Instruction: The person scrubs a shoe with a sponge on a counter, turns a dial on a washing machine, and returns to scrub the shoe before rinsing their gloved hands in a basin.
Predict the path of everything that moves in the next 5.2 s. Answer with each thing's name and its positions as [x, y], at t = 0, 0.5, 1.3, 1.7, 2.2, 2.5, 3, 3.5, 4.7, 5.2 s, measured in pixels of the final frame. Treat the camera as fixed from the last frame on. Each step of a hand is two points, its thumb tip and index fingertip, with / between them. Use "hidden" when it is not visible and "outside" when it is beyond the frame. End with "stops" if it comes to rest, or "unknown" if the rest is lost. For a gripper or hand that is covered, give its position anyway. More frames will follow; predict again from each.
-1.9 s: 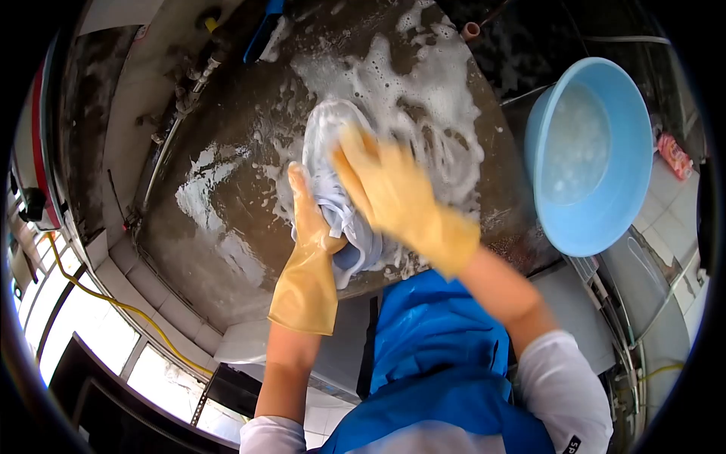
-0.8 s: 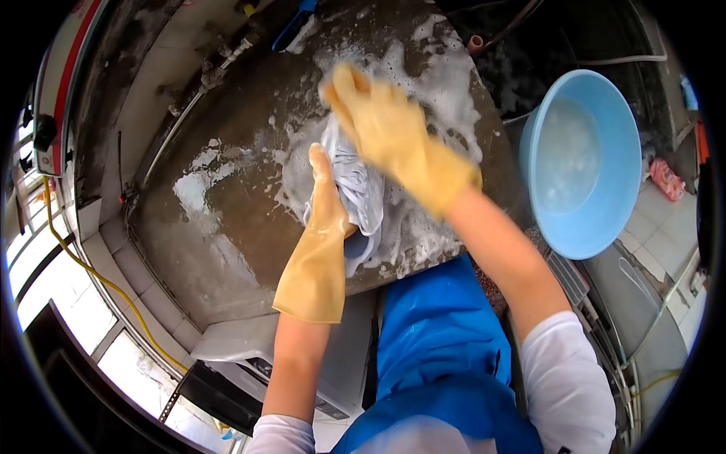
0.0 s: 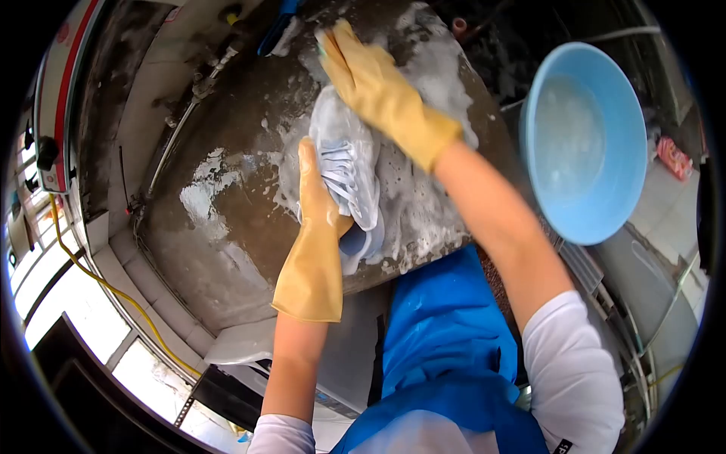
white sneaker: [346, 168] [355, 165] [335, 133] [329, 149] [336, 165] [333, 149] [330, 147] [332, 144] [324, 150] [321, 152]
green-bristled scrub brush: [328, 51] [470, 145] [360, 191] [299, 40] [280, 84] [292, 51] [333, 86] [367, 215] [365, 230] [366, 214]
left hand: [303, 141]/[341, 135] [368, 227]/[327, 197] [328, 161]/[285, 156] [312, 164]/[320, 162] [313, 163]/[325, 161] [314, 164]/[323, 163] [311, 161]/[326, 159] [307, 157]/[326, 159] [295, 148]/[326, 157] [293, 150]/[319, 159]
right hand: [341, 83]/[331, 55] [469, 168]/[473, 130] [356, 200]/[366, 167] [296, 73]/[295, 53] [279, 96]/[285, 72] [289, 71]/[292, 50] [329, 106]/[334, 84] [361, 197]/[364, 164] [349, 248]/[337, 247] [361, 229]/[362, 217]

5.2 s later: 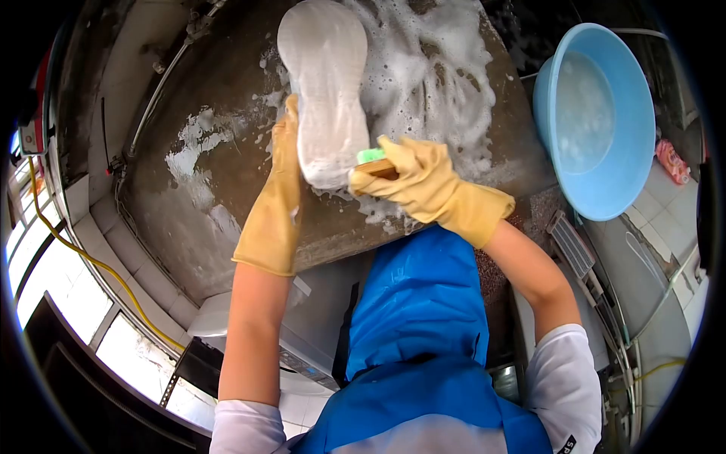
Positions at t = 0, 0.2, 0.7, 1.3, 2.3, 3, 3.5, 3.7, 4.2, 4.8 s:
white sneaker: [324, 96] [332, 93] [337, 86] [335, 83] [333, 88] [329, 70] [347, 86] [374, 121] [373, 116] [377, 99]
green-bristled scrub brush: [375, 163] [377, 192] [333, 175] [359, 128] [336, 15] [338, 122] [498, 134] [523, 172] [546, 192] [529, 168]
left hand: [293, 93]/[321, 105] [298, 91]/[324, 106] [303, 98]/[329, 112] [304, 98]/[333, 111] [303, 104]/[331, 113] [301, 95]/[325, 108] [344, 155]/[345, 109] [372, 220]/[383, 189] [352, 176]/[338, 155] [310, 122]/[333, 112]
right hand: [368, 180]/[371, 165] [361, 193]/[363, 175] [333, 167]/[321, 132] [353, 143]/[346, 114] [330, 45]/[328, 13] [336, 153]/[340, 112] [492, 140]/[498, 90] [515, 177]/[535, 142] [565, 186]/[565, 140] [548, 155]/[529, 116]

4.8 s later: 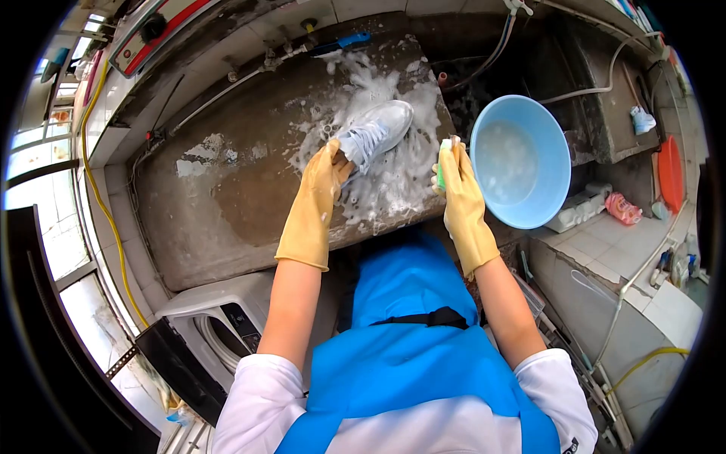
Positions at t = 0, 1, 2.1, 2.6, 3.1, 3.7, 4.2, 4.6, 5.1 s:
green-bristled scrub brush: [445, 165] [436, 157] [449, 154] [440, 156] [429, 155] [411, 88] [380, 138] [379, 149] [409, 108]
left hand: [333, 139]/[343, 141] [366, 114]/[375, 122] [353, 152]/[347, 141] [346, 162]/[347, 150] [359, 118]/[375, 127] [349, 116]/[378, 121] [338, 121]/[370, 129] [342, 113]/[378, 119] [333, 118]/[347, 129]
right hand: [450, 151]/[447, 142] [439, 145]/[443, 138] [447, 148]/[451, 134] [438, 167]/[435, 141] [422, 165]/[427, 135] [404, 98]/[412, 88] [380, 136]/[391, 117] [389, 147]/[395, 130] [402, 127]/[406, 109]

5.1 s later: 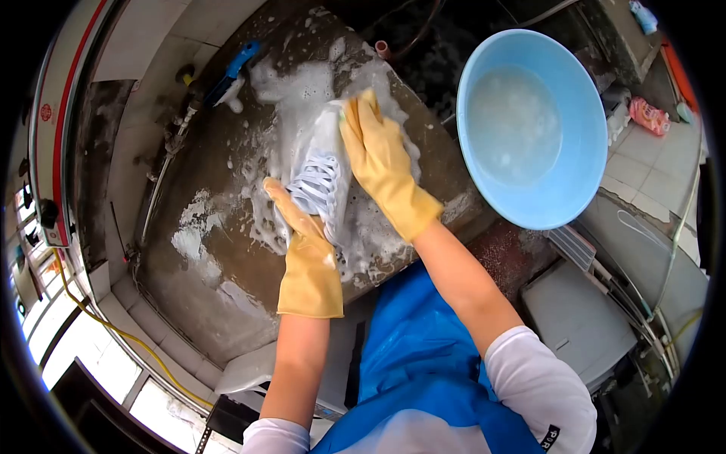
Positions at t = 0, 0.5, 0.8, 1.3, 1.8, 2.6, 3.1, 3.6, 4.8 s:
white sneaker: [320, 176] [314, 167] [309, 184] [316, 169] [316, 167] [283, 169] [301, 181] [298, 182] [289, 201]
green-bristled scrub brush: [347, 123] [331, 188] [310, 127] [324, 188] [293, 81] [320, 154] [268, 138] [364, 178] [372, 199]
left hand: [262, 180]/[296, 167] [266, 186]/[311, 159] [265, 186]/[296, 167] [264, 186]/[308, 166] [282, 175]/[301, 164] [269, 177]/[296, 182] [309, 191]/[319, 186] [298, 172]/[314, 176] [231, 287]/[257, 244]
right hand: [348, 155]/[345, 125] [334, 181]/[331, 150] [322, 160]/[308, 131] [334, 185]/[329, 163] [307, 103]/[302, 78] [346, 183]/[337, 155] [281, 147]/[278, 129] [354, 180]/[354, 153] [550, 240]/[470, 206]

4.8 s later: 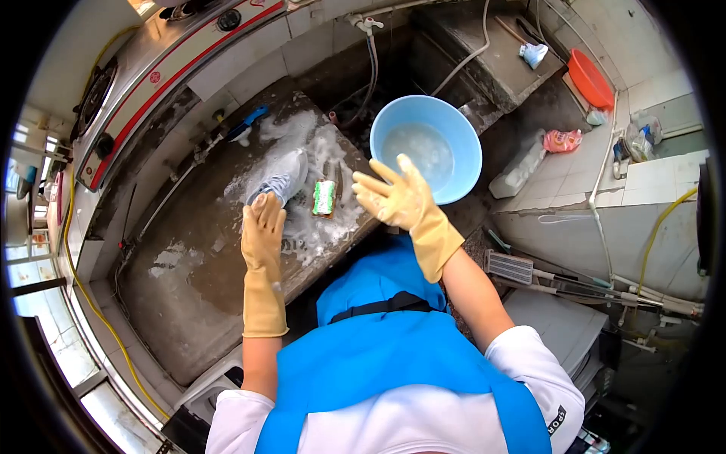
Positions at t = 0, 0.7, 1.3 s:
light blue plastic basin: [425, 148] [425, 148] [404, 104]
left hand: [245, 206]/[262, 194] [379, 170]/[368, 181] [351, 134]/[348, 140]
right hand: [403, 157]/[371, 165] [477, 136]/[485, 153] [465, 86]/[472, 102]

